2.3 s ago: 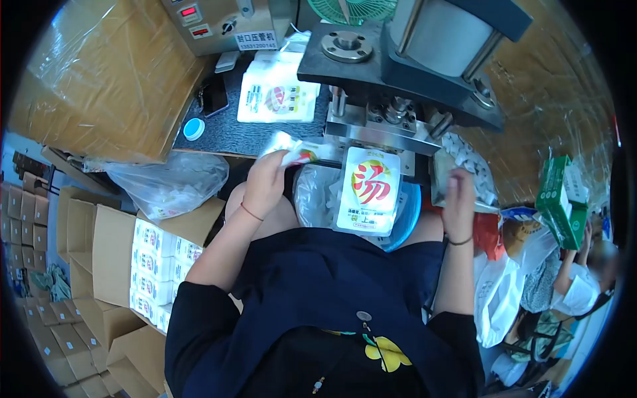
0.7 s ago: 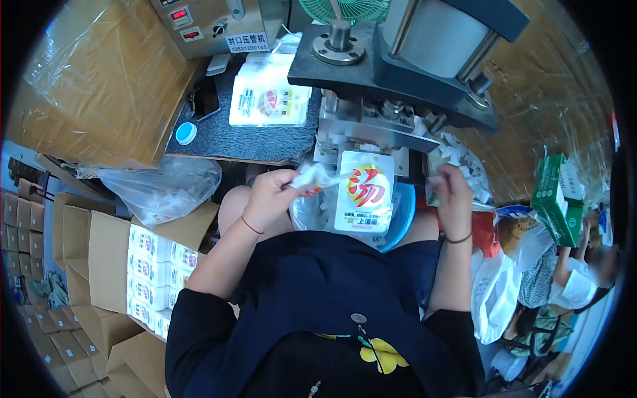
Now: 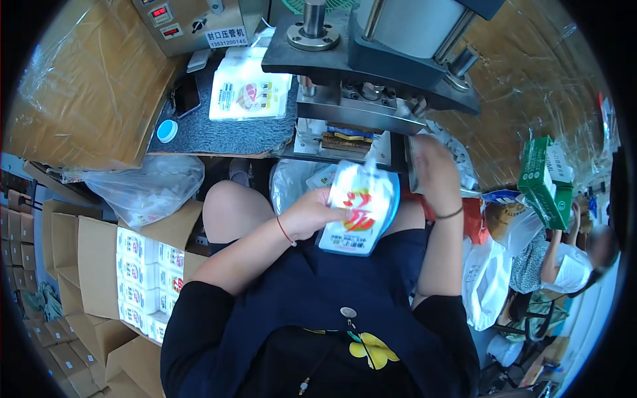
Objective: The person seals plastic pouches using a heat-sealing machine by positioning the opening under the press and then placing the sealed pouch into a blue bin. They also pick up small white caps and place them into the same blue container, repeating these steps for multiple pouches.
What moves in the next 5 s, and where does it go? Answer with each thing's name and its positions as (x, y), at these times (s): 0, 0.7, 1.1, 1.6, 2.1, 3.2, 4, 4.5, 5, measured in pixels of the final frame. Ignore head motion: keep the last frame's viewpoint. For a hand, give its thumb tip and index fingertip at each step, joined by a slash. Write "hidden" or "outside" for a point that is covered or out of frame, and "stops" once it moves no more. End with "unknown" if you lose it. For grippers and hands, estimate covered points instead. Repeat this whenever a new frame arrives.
printed white pouch: (358, 209) (345, 180) (345, 180) hidden hidden hidden hidden hidden hidden
printed white pouch: (249, 97) (259, 137) (326, 195) (345, 193) (335, 184) (335, 184) hidden hidden hidden
printed white pouch: hidden (247, 95) (247, 95) (247, 95) (253, 111) (370, 219) (335, 179) stops
printed white pouch: hidden hidden hidden hidden hidden (248, 95) (248, 95) (297, 170) (356, 218)
small white spout cap: hidden (447, 147) (362, 154) (359, 141) hidden hidden hidden hidden hidden
small white spout cap: hidden hidden hidden hidden (445, 149) (394, 189) hidden hidden hidden
small white spout cap: hidden hidden hidden hidden hidden hidden hidden (444, 156) (379, 183)
left hand: (353, 211)/(360, 206) (268, 159)/(275, 139) (328, 196)/(322, 192) (348, 191)/(355, 184) (271, 139)/(267, 112) (359, 212)/(365, 219) (280, 109)/(265, 90) (281, 174)/(285, 170) (352, 211)/(355, 215)
right hand: (416, 152)/(419, 138) (447, 151)/(450, 145) (362, 161)/(363, 153) (433, 145)/(435, 143) (444, 151)/(449, 140) (395, 183)/(393, 184) (424, 175)/(423, 171) (441, 154)/(449, 150) (380, 174)/(375, 169)

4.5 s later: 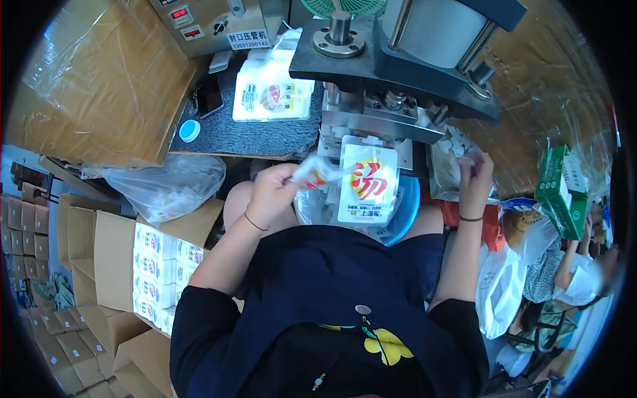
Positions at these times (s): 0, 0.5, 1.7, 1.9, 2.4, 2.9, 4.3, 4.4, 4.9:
printed white pouch: (320, 173) (378, 223) (368, 184) (368, 184) hidden hidden hidden hidden hidden
printed white pouch: (273, 98) (273, 98) (287, 127) (305, 151) (378, 222) (368, 184) hidden hidden hidden
printed white pouch: hidden hidden hidden (271, 96) (271, 96) (271, 96) (373, 193) (369, 188) (365, 187)
printed white pouch: hidden hidden hidden hidden hidden hidden (272, 96) (272, 96) (282, 132)
small white spout cap: (465, 162) (402, 189) hidden hidden hidden hidden hidden hidden hidden
small white spout cap: hidden hidden (461, 167) (446, 177) (398, 186) hidden hidden hidden hidden
small white spout cap: hidden hidden hidden hidden hidden (444, 175) (382, 145) hidden hidden
left hand: (305, 177)/(308, 173) (374, 215)/(377, 219) (297, 153)/(295, 127) (291, 163)/(292, 154) (373, 220)/(377, 221) (345, 155)/(340, 152) (371, 191)/(376, 184) (365, 183)/(371, 176) (298, 157)/(297, 134)
right hand: (461, 161)/(470, 157) (403, 180)/(398, 175) (458, 169)/(466, 163) (444, 173)/(451, 173) (399, 179)/(395, 175) (441, 178)/(445, 168) (446, 164)/(450, 146) (445, 164)/(448, 149) (456, 169)/(461, 172)

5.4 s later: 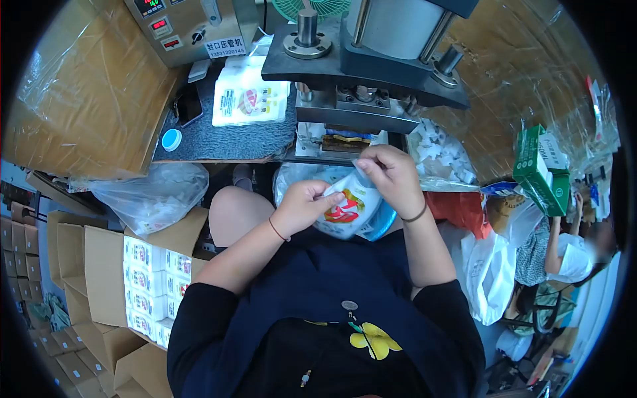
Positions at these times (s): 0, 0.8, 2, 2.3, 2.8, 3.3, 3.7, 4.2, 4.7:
printed white pouch: (347, 205) (365, 208) (347, 192) hidden hidden hidden hidden hidden hidden
printed white pouch: hidden hidden (327, 178) (356, 204) (366, 218) (356, 205) (345, 179) (345, 179) hidden
printed white pouch: hidden hidden (249, 100) (249, 100) (249, 100) (249, 100) (249, 100) (261, 146) (353, 206)
small white spout cap: (360, 167) (380, 169) hidden hidden hidden hidden hidden hidden hidden
small white spout cap: hidden hidden (400, 162) (377, 172) (388, 182) (368, 159) hidden hidden hidden
small white spout cap: hidden hidden hidden hidden hidden hidden hidden (438, 135) (377, 165)
left hand: (341, 197)/(339, 201) (356, 218)/(363, 212) (315, 186)/(312, 188) (345, 204)/(345, 207) (357, 210)/(364, 217) (349, 207)/(356, 202) (289, 131)/(282, 130) (257, 164)/(260, 152) (342, 199)/(347, 204)
right hand: (366, 160)/(366, 161) (414, 149)/(416, 139) (399, 167)/(400, 152) (378, 163)/(378, 164) (386, 173)/(388, 172) (426, 148)/(427, 137) (423, 151)/(426, 142) (439, 144)/(437, 134) (383, 162)/(377, 160)

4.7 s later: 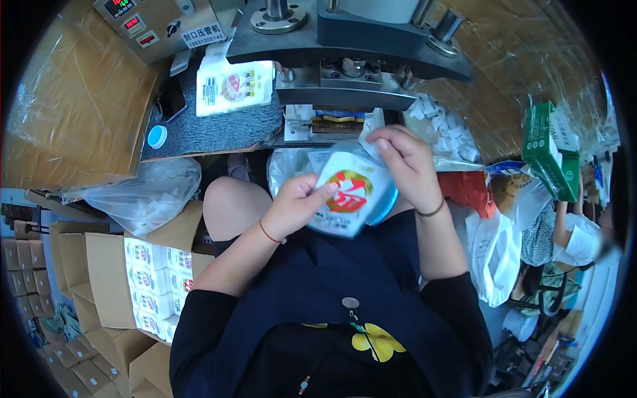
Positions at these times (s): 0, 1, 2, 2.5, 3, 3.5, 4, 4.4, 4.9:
printed white pouch: (347, 193) (336, 161) hidden hidden hidden hidden hidden hidden hidden
printed white pouch: (234, 89) (242, 125) (350, 188) (338, 165) (338, 165) hidden hidden hidden hidden
printed white pouch: hidden (230, 87) (230, 87) (229, 92) (312, 174) (348, 200) (311, 170) stops
printed white pouch: hidden hidden hidden hidden (228, 87) (228, 87) (228, 87) (266, 141) (345, 203)
small white spout cap: hidden (436, 134) (363, 137) hidden hidden hidden hidden hidden hidden
small white spout cap: hidden hidden hidden (398, 155) (359, 133) (379, 152) hidden hidden hidden
small white spout cap: hidden hidden hidden hidden hidden hidden hidden (411, 143) (368, 164)
left hand: (335, 186)/(342, 191) (262, 148)/(257, 120) (351, 192)/(357, 179) (255, 113)/(242, 88) (310, 178)/(305, 175) (353, 204)/(362, 196) (266, 103)/(244, 83) (261, 158)/(261, 145) (344, 198)/(353, 197)
right hand: (378, 143)/(371, 141) (435, 141)/(438, 137) (423, 136)/(419, 134) (400, 155)/(402, 154) (360, 141)/(362, 137) (403, 135)/(402, 125) (425, 136)/(430, 127) (413, 139)/(412, 133) (368, 157)/(363, 153)

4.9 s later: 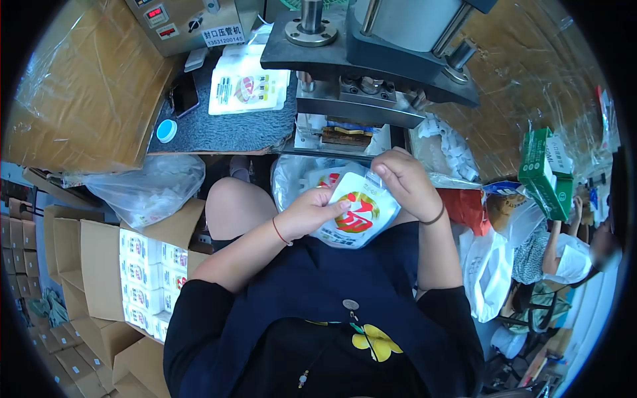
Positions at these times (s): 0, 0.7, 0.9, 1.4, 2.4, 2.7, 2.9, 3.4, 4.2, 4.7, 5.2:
printed white pouch: (355, 211) (334, 174) (334, 174) (334, 174) hidden hidden hidden hidden hidden hidden hidden
printed white pouch: (247, 91) (247, 91) (247, 91) (261, 148) (344, 177) (343, 176) (343, 176) hidden hidden hidden hidden
printed white pouch: hidden hidden hidden (245, 113) (245, 113) (248, 122) (276, 143) (354, 209) (346, 176) (346, 176) hidden
printed white pouch: hidden hidden hidden hidden hidden hidden (244, 117) (244, 117) (243, 120) (331, 185) (367, 207)
small white spout cap: hidden hidden hidden hidden hidden (433, 152) (426, 156) (374, 173) hidden hidden hidden
small white spout cap: hidden hidden hidden hidden hidden hidden hidden hidden (409, 173) (371, 155) (387, 162)
left hand: (349, 207)/(358, 207) (276, 97)/(258, 87) (263, 91)/(254, 68) (263, 164)/(262, 142) (340, 171)/(346, 162) (263, 137)/(256, 108) (258, 155)/(261, 145) (349, 206)/(356, 206) (263, 138)/(257, 112) (317, 190)/(319, 185) (355, 204)/(354, 207)
right hand: (376, 169)/(371, 165) (423, 149)/(425, 136) (424, 148)/(426, 137) (438, 154)/(440, 143) (412, 171)/(418, 164) (435, 155)/(432, 147) (427, 155)/(423, 147) (376, 167)/(371, 162) (407, 175)/(406, 181) (382, 158)/(383, 150) (393, 158)/(399, 153)

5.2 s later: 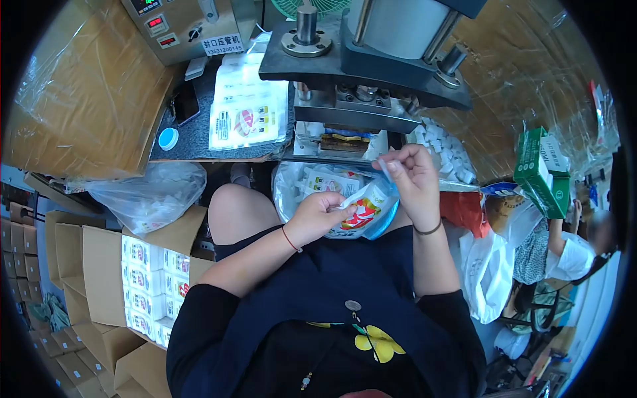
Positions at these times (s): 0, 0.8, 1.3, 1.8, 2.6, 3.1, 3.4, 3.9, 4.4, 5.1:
printed white pouch: (362, 210) (334, 182) (321, 184) (321, 184) hidden hidden hidden hidden hidden hidden
printed white pouch: (246, 124) (246, 124) (276, 155) (356, 216) (344, 179) hidden hidden hidden hidden hidden
printed white pouch: hidden hidden (243, 122) (243, 122) (258, 147) (341, 206) (356, 213) (348, 186) (348, 186) hidden
printed white pouch: hidden hidden hidden hidden hidden (243, 122) (243, 122) (243, 122) (317, 188) (348, 188)
small white spout cap: hidden hidden (416, 158) (374, 179) hidden hidden hidden hidden hidden hidden
small white spout cap: hidden hidden hidden hidden (431, 151) (359, 164) (373, 167) hidden hidden hidden
small white spout cap: hidden hidden hidden hidden hidden hidden hidden (430, 151) (378, 159) (349, 139)
left hand: (353, 209)/(352, 212) (341, 176)/(346, 169) (266, 164)/(271, 159) (355, 210)/(362, 209) (265, 156)/(265, 138) (336, 197)/(339, 201) (353, 216)/(361, 207) (272, 129)/(250, 102) (314, 190)/(311, 187) (343, 188)/(351, 179)
right hand: (389, 163)/(395, 158) (421, 161)/(422, 150) (416, 158)/(418, 152) (373, 175)/(368, 170) (429, 157)/(433, 149) (369, 163)/(367, 158) (413, 151)/(413, 139) (429, 157)/(432, 144) (373, 167)/(374, 161) (428, 158)/(425, 145)

